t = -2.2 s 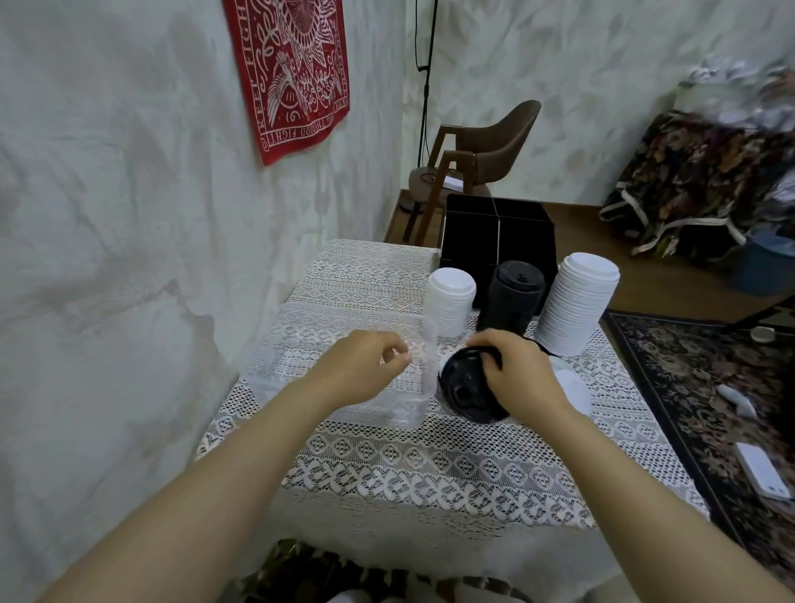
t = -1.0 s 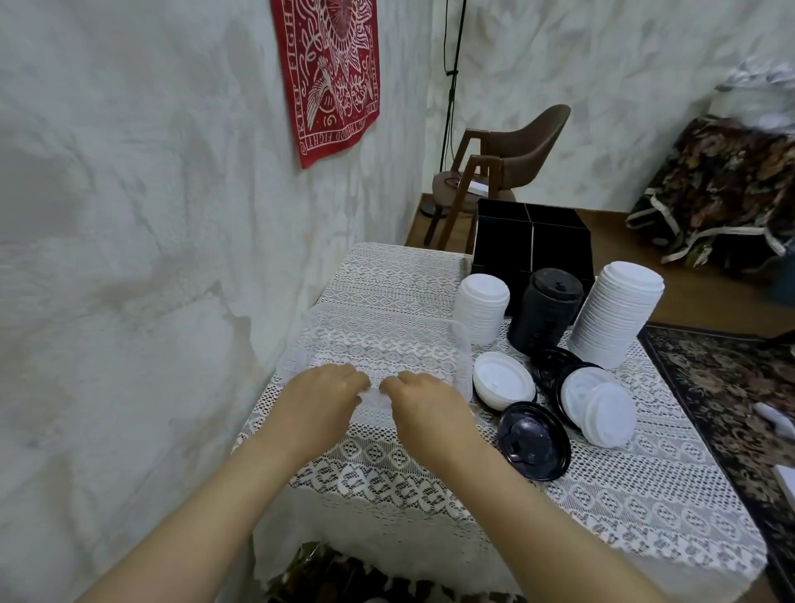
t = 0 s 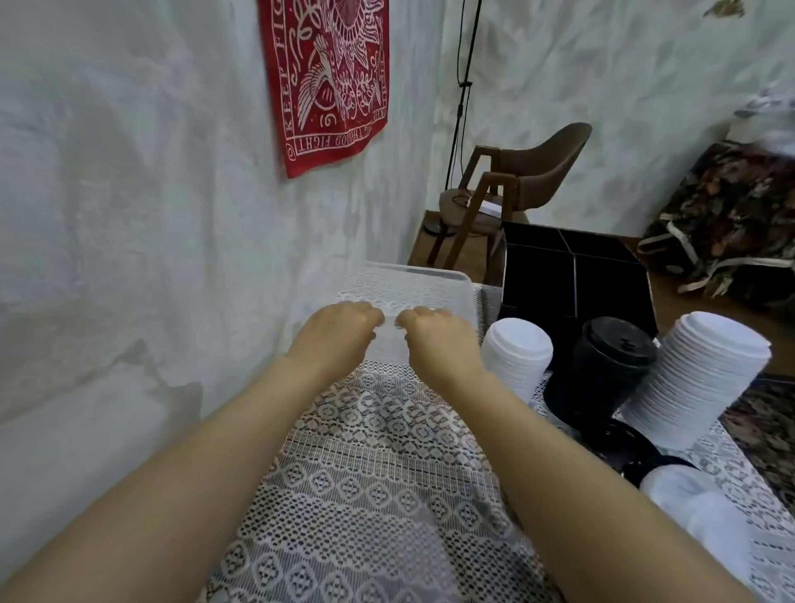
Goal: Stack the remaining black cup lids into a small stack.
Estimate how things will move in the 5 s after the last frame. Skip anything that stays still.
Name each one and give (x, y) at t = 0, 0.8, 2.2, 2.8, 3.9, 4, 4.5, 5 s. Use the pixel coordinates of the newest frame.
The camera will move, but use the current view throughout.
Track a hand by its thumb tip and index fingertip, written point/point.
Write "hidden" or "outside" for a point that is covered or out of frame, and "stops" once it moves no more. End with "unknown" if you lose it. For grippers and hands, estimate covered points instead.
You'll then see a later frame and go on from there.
clear plastic container: (400, 308) (412, 284) (412, 297) stops
black cup lid: hidden hidden outside outside (472, 538) (473, 547) (478, 557) (474, 563)
black cup lid: (551, 490) (551, 490) (551, 490) (551, 490) (551, 490) (551, 490) (549, 481) (538, 466)
small stack of white lids: (554, 475) (554, 475) (554, 475) (554, 475) (554, 475) (554, 475) (550, 468) (541, 452)
left hand: (372, 326)/(380, 312) (388, 302)/(396, 295) (559, 560)/(558, 492) outside/(567, 546) (459, 567)/(459, 456) (457, 575)/(463, 463) (472, 575)/(471, 466) (475, 581)/(475, 476)
right hand: (419, 329)/(401, 313) (436, 306)/(425, 291) (591, 578)/(597, 545) outside (512, 512)/(497, 481) (530, 501)/(517, 476) (539, 523)/(541, 499) (547, 491)/(543, 449)

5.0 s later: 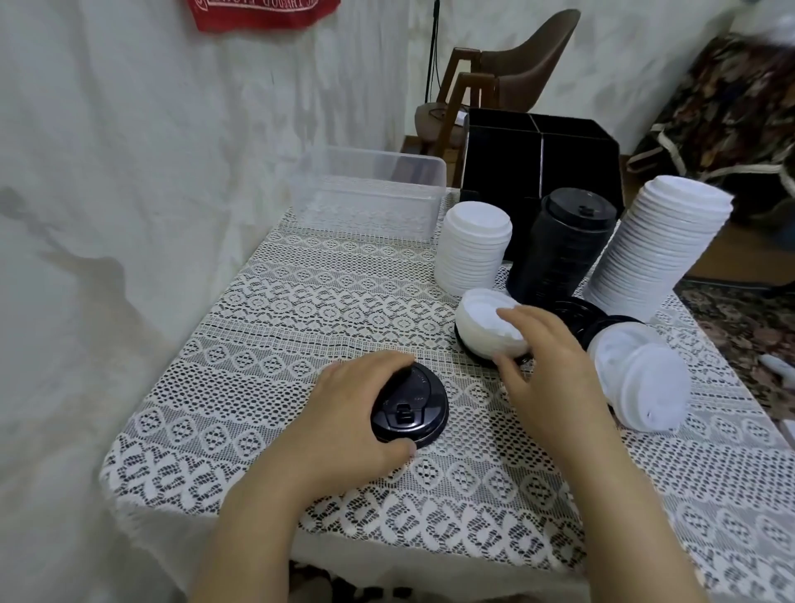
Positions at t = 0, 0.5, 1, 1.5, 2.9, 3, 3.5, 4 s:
black cup lid: (491, 338) (489, 335) (485, 321) (488, 328) (411, 404) (411, 404) (440, 412) (440, 412)
small stack of white lids: (493, 323) (493, 320) (523, 325) hidden (507, 343) stops
left hand: (421, 434)/(422, 343) (423, 431)/(425, 341) (422, 429)/(422, 339) (424, 439)/(418, 338) (401, 438)/(397, 348) (407, 442)/(401, 348) (440, 445)/(431, 348) (441, 447)/(433, 350)
right hand: (498, 358)/(496, 320) (488, 364)/(488, 326) (514, 334)/(542, 306) (462, 348)/(514, 284) (393, 451)/(416, 351) (397, 444)/(415, 352) (515, 364)/(531, 308) (573, 378)/(608, 306)

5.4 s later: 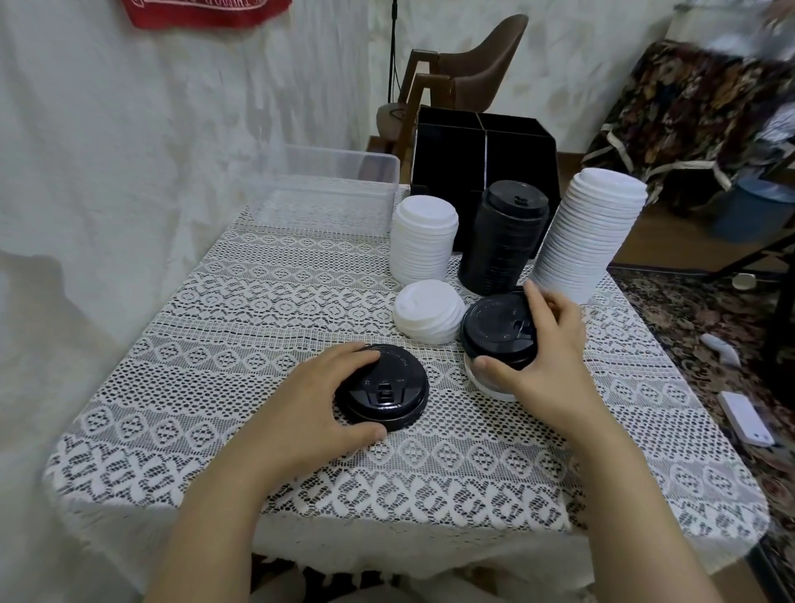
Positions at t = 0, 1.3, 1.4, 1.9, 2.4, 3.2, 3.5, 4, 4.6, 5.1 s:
black cup lid: (501, 326) (498, 317) (494, 312) (387, 364) (378, 384) (375, 382) (375, 382) (375, 382) hidden hidden
black cup lid: hidden (499, 342) (499, 342) (499, 342) (499, 342) (498, 330) (496, 326) (413, 332) (376, 376) (373, 380)
left hand: (391, 426)/(382, 337) (392, 429)/(382, 338) (392, 430)/(383, 337) (381, 436)/(341, 295) (385, 427)/(374, 329) (390, 420)/(376, 331) (390, 420)/(376, 333) (390, 420)/(358, 309) (384, 430)/(366, 318) (392, 413)/(383, 333)
right hand: (471, 358)/(523, 276) (480, 339)/(508, 272) (473, 337)/(508, 266) (377, 397)/(384, 318) (369, 406)/(371, 336) (467, 346)/(532, 294) (464, 347)/(524, 283) (397, 376)/(426, 286) (367, 415)/(379, 326) (460, 325)/(483, 269)

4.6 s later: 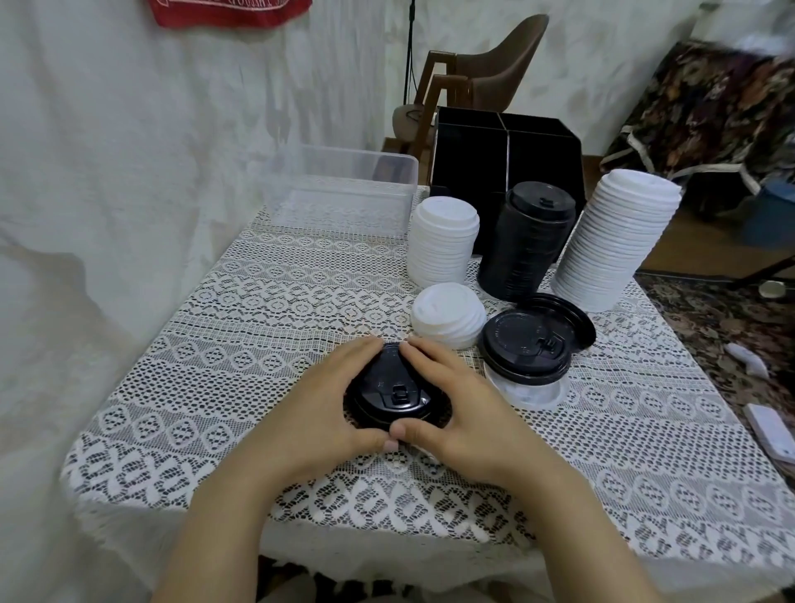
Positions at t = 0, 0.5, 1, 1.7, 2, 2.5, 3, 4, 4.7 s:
black cup lid: (525, 344) (525, 344) (518, 345) (430, 355) (395, 383) (404, 384) stops
black cup lid: (562, 321) (562, 321) (562, 321) (562, 321) (562, 321) (562, 321) (549, 319) (514, 322) (502, 358)
left hand: (402, 438)/(385, 321) (411, 421)/(402, 338) (412, 424)/(402, 343) (393, 439)/(360, 299) (371, 398)/(361, 318) (420, 405)/(421, 344) (420, 405)/(425, 358) (421, 404)/(428, 361) (426, 403)/(429, 363)
right hand: (384, 421)/(398, 330) (483, 331)/(508, 273) (495, 379)/(525, 298) (409, 395)/(416, 312) (373, 419)/(380, 333) (414, 412)/(401, 317) (554, 361)/(544, 337) (542, 338)/(552, 296) (507, 393)/(488, 301)

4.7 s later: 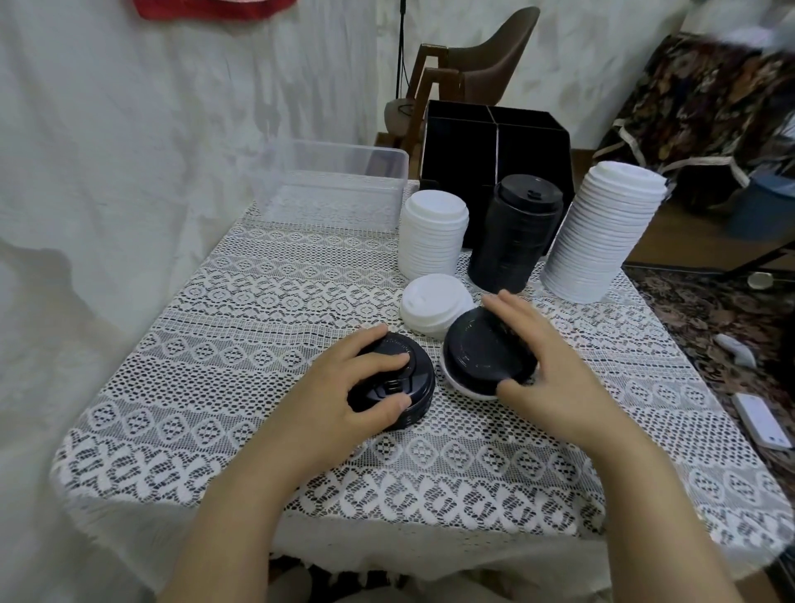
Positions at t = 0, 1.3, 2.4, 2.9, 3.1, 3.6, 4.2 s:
black cup lid: (489, 348) (438, 318) (391, 375) (370, 362) (387, 349) (550, 303) (621, 314)
left hand: (415, 394)/(418, 355) (413, 421)/(348, 278) (404, 428)/(396, 323) (383, 427)/(373, 308) (406, 414)/(397, 297) (548, 354)/(538, 249) (618, 350)/(616, 286)
right hand: (495, 384)/(476, 293) (428, 359)/(446, 285) (369, 411)/(379, 324) (370, 414)/(365, 313) (399, 404)/(384, 303) (547, 350)/(552, 258) (617, 315)/(616, 282)

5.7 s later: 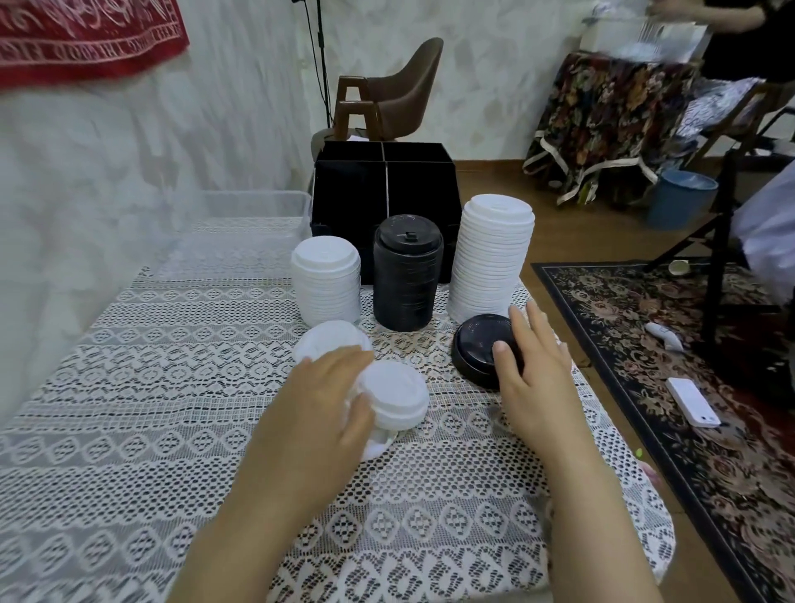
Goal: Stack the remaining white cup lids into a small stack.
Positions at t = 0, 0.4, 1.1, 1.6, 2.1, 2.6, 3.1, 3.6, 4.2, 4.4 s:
small bunch of white lids: (391, 394) (387, 394) (407, 390) (394, 398) (394, 398) (394, 398) (399, 394) (403, 394) stops
white cup lid: (370, 438) (340, 430) (281, 439) (239, 428) (249, 456) (254, 462) stops
left hand: (369, 380)/(379, 325) (333, 487)/(345, 446) (324, 472)/(306, 485) (299, 444)/(280, 402) (302, 470)/(272, 378) (298, 462)/(278, 384) stops
right hand: (497, 338)/(512, 298) (378, 403)/(386, 350) (379, 415)/(401, 346) (291, 475)/(299, 352) (290, 483)/(297, 374) (351, 403)/(364, 332) (370, 414)/(416, 337) (394, 422)/(412, 340) (394, 418)/(412, 343) (388, 427)/(408, 340)

